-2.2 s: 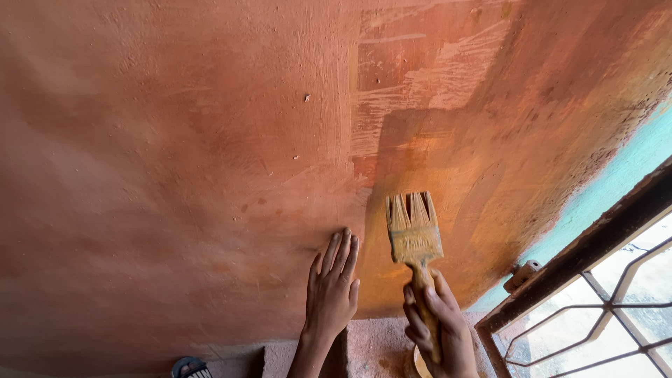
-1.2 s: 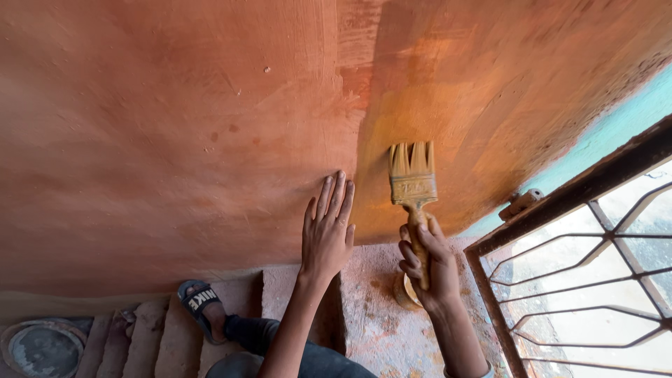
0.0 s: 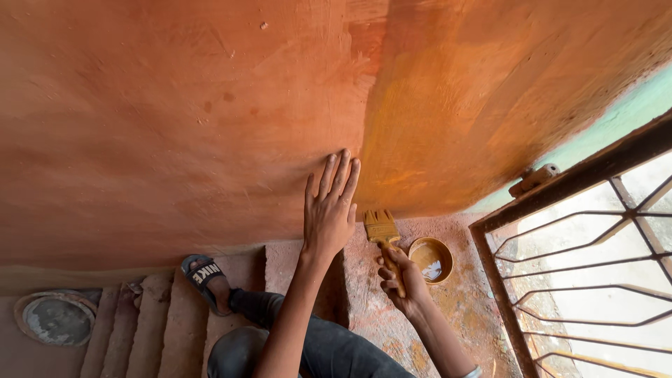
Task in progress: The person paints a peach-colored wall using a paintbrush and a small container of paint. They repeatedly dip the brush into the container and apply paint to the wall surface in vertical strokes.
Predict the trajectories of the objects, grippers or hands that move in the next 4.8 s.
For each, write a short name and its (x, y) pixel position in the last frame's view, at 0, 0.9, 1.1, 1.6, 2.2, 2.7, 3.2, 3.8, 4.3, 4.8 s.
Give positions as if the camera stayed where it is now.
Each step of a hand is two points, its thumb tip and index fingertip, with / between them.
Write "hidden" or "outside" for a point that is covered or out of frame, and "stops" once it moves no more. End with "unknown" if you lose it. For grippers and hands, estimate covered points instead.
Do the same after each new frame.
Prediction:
paint-covered flat paintbrush: (384, 240) (374, 231) (393, 202) (371, 241) (400, 197) (376, 221) (376, 225) (404, 201) (367, 233) (390, 211)
left hand: (353, 205)/(355, 162) (343, 215)/(350, 175) (340, 216)/(351, 178) (337, 211)/(350, 177) (336, 217)/(350, 182) (335, 211)/(350, 180) (334, 212)/(349, 180) (335, 214)/(348, 181) (340, 213)/(350, 181) (337, 218)/(350, 186)
right hand: (390, 249)/(384, 243) (381, 238)/(371, 234) (405, 224)/(391, 211) (376, 248)/(367, 241) (401, 225)/(393, 213) (381, 231)/(370, 224) (379, 239)/(371, 232) (413, 230)/(399, 212) (373, 241)/(365, 236) (394, 233)/(384, 218)

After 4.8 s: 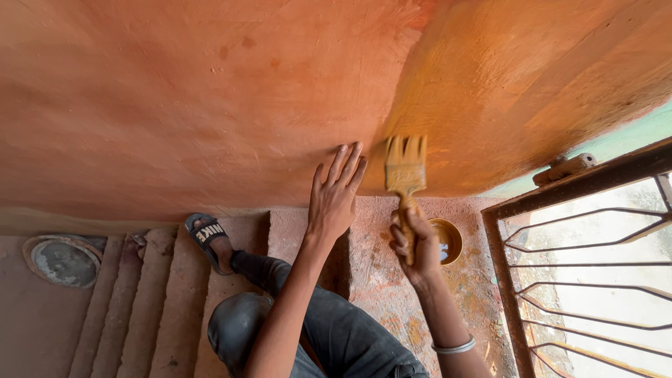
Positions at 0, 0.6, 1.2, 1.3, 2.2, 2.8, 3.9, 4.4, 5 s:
paint-covered flat paintbrush: (405, 188) (416, 192) (380, 217) (383, 206) (378, 215) (403, 190) (377, 213) (399, 213) (349, 235)
left hand: (347, 192)/(364, 158) (361, 204)/(370, 165) (348, 211)/(355, 172) (348, 209)/(355, 172) (348, 204)/(362, 173) (350, 208)/(358, 173) stops
right hand: (407, 211)/(397, 195) (427, 218)/(414, 204) (385, 227)/(378, 221) (389, 216)/(380, 208) (383, 221)/(375, 217) (404, 212)/(395, 200) (369, 232)/(378, 220) (386, 232)/(401, 223) (344, 240)/(350, 227)

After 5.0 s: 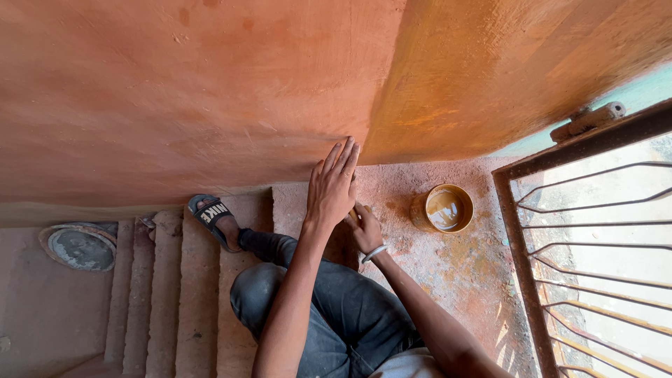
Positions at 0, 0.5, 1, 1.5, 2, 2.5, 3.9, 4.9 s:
paint-covered flat paintbrush: (353, 208) (359, 184) (405, 184) (347, 188) (327, 208) (383, 185) (396, 184) (327, 209)
left hand: (354, 180)/(355, 143) (353, 181)/(354, 143) (344, 182)/(342, 146) (324, 189)/(323, 157) (324, 184)/(323, 150) (328, 183)/(326, 149) (333, 180)/(331, 146) (330, 178)/(328, 145)
right hand: (348, 214)/(353, 199) (356, 208)/(363, 195) (388, 198)/(409, 191) (344, 207)/(354, 191) (321, 215)/(329, 196) (368, 201)/(382, 192) (378, 197)/(392, 190) (321, 217)/(326, 198)

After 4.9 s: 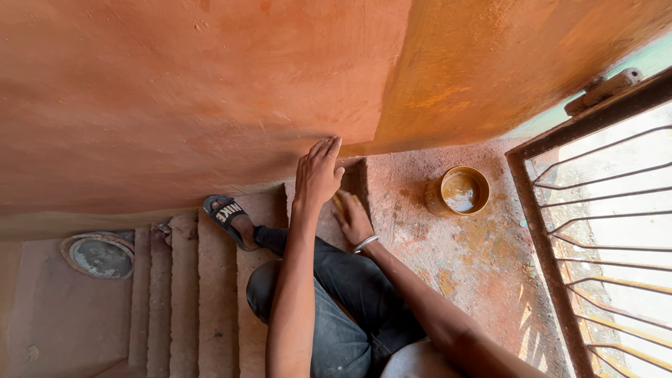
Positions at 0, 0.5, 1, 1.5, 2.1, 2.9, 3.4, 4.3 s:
paint-covered flat paintbrush: (338, 202) (403, 170) (389, 168) (340, 199) (373, 169) (359, 170) (417, 171) (362, 170)
right hand: (333, 210)/(337, 190) (388, 184)/(403, 176) (378, 191)/(390, 181) (338, 207)/(344, 188) (367, 194)/(376, 181) (357, 194)/(367, 177) (399, 183)/(419, 172) (362, 201)/(369, 183)

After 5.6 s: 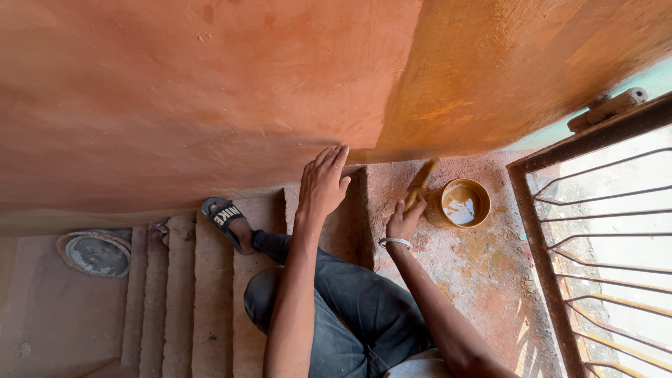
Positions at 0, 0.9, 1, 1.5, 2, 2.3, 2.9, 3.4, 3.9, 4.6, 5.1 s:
paint-covered flat paintbrush: (418, 184) (345, 197) (336, 209) (379, 176) (420, 184) (349, 194) (370, 185) (477, 201) (474, 193) stops
left hand: (347, 178)/(344, 144) (338, 175)/(337, 141) (337, 174)/(336, 142) (340, 173)/(336, 140) (340, 176)/(339, 143) (343, 175)/(342, 142) (348, 175)/(348, 143) (387, 174)/(391, 149) (423, 210)/(432, 190) (419, 215)/(438, 198) (415, 216)/(439, 200)
right hand: (402, 197)/(419, 190) (347, 214)/(354, 194) (335, 221)/(338, 201) (371, 201)/(381, 187) (402, 197)/(419, 187) (353, 214)/(357, 193) (368, 209)/(376, 190) (498, 217)/(488, 206) (487, 210)/(472, 185) (480, 198)/(467, 185) (482, 198)/(463, 181)

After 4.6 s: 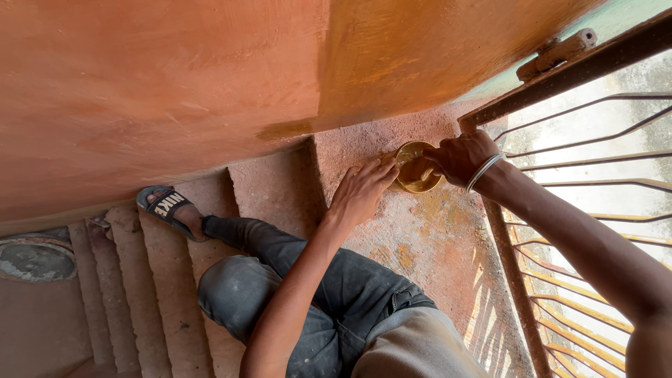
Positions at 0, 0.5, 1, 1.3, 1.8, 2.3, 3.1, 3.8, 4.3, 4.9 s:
paint-covered flat paintbrush: (424, 165) (428, 164) (426, 166) (427, 166) (444, 172) (460, 180) (463, 184) (454, 173) (443, 187) (450, 196)
right hand: (436, 166)/(424, 154) (439, 167)/(419, 149) (433, 166)/(423, 150) (432, 164)/(422, 148) (457, 178)/(451, 166) (479, 192)/(466, 181) (484, 194)/(474, 185) (476, 190)/(463, 171) (480, 208)/(452, 189) (487, 222)/(460, 201)

